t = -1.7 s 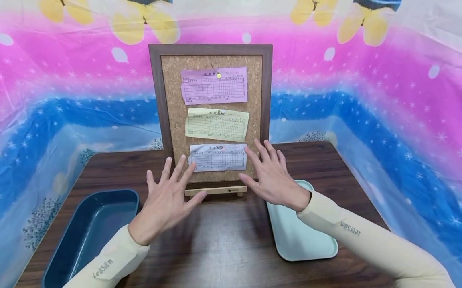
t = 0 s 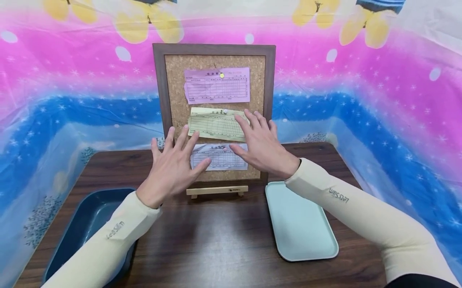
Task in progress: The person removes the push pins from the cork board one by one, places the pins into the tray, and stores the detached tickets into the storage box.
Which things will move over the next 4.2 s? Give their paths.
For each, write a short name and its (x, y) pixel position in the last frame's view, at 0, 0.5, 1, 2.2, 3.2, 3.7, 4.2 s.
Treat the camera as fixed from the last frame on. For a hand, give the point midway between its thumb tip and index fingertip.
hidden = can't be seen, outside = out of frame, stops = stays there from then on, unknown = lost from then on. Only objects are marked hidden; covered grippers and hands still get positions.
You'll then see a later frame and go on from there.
left hand: (201, 144) (199, 135) (198, 123) (189, 105) (185, 95) stops
right hand: (228, 131) (225, 122) (219, 113) (220, 97) (217, 82) stops

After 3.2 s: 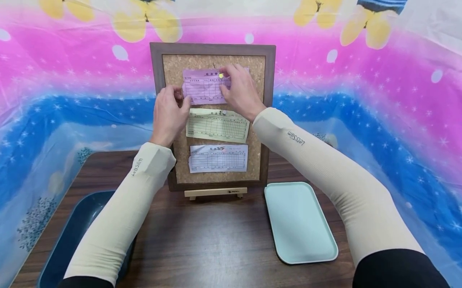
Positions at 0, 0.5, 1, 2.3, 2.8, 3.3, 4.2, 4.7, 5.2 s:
pink paper ticket: (215, 87) (215, 87) (216, 88) (216, 89) (214, 89) (203, 90) (178, 99) (153, 109) (124, 125)
left hand: (184, 96) (186, 93) (186, 93) (185, 95) (181, 93) (168, 94) (142, 103) (117, 113) (86, 128)
right hand: (216, 82) (217, 81) (218, 80) (218, 83) (223, 84) (231, 83) (254, 98) (268, 111) (275, 127)

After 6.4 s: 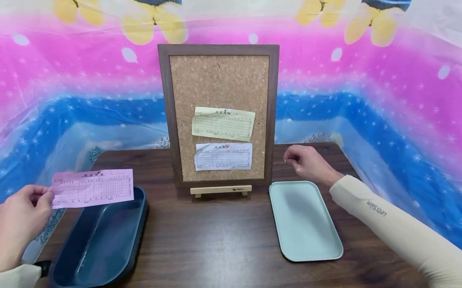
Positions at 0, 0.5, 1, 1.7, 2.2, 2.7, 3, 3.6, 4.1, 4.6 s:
pink paper ticket: (92, 188) (80, 208) (92, 214) (113, 214) (116, 221) (118, 227) stops
left hand: (53, 190) (45, 210) (68, 223) (105, 244) unknown
right hand: (281, 161) (281, 174) (277, 181) (282, 193) (282, 197) (280, 188) (281, 181) (275, 181) (274, 177) (272, 171)

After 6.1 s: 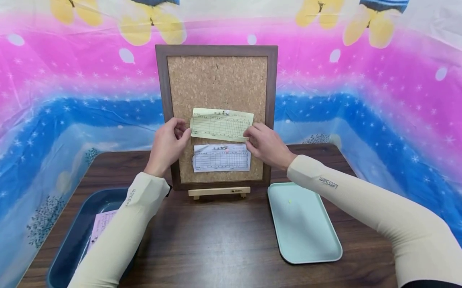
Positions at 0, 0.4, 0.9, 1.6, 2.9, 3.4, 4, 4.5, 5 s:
pale yellow paper ticket: (222, 126) (222, 126) (223, 127) (221, 127) (219, 126) (209, 128) (200, 132) (186, 135) (166, 149)
left hand: (188, 127) (195, 123) (196, 124) (196, 122) (191, 121) (179, 122) (170, 126) (155, 130) (136, 142)
right hand: (241, 139) (234, 122) (223, 114) (223, 116) (228, 116) (235, 116) (244, 118) (251, 123) (256, 133)

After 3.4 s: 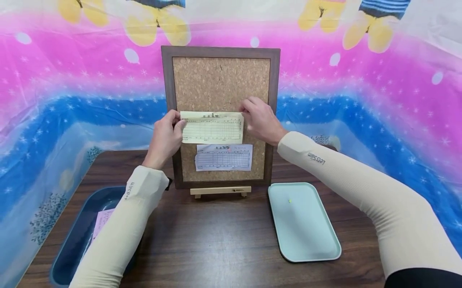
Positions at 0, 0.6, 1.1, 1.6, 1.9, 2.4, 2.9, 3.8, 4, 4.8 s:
pale yellow paper ticket: (212, 128) (203, 132) (191, 135) (172, 149) (156, 156) (127, 179) (113, 198) (105, 223) (112, 224) hidden
left hand: (183, 122) (174, 125) (160, 129) (141, 141) (124, 149) (97, 172) (78, 194) (76, 227) (87, 234) unknown
right hand: (237, 116) (247, 118) (254, 123) (258, 133) (263, 141) (273, 150) (282, 163) (278, 183) (279, 188) (278, 194)

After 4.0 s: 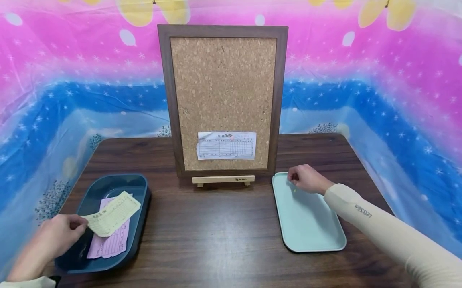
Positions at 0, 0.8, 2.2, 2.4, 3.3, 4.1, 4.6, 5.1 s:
right hand: (284, 179) (282, 185) (264, 163) (259, 160) (246, 152) (234, 141) (228, 140) (227, 140)

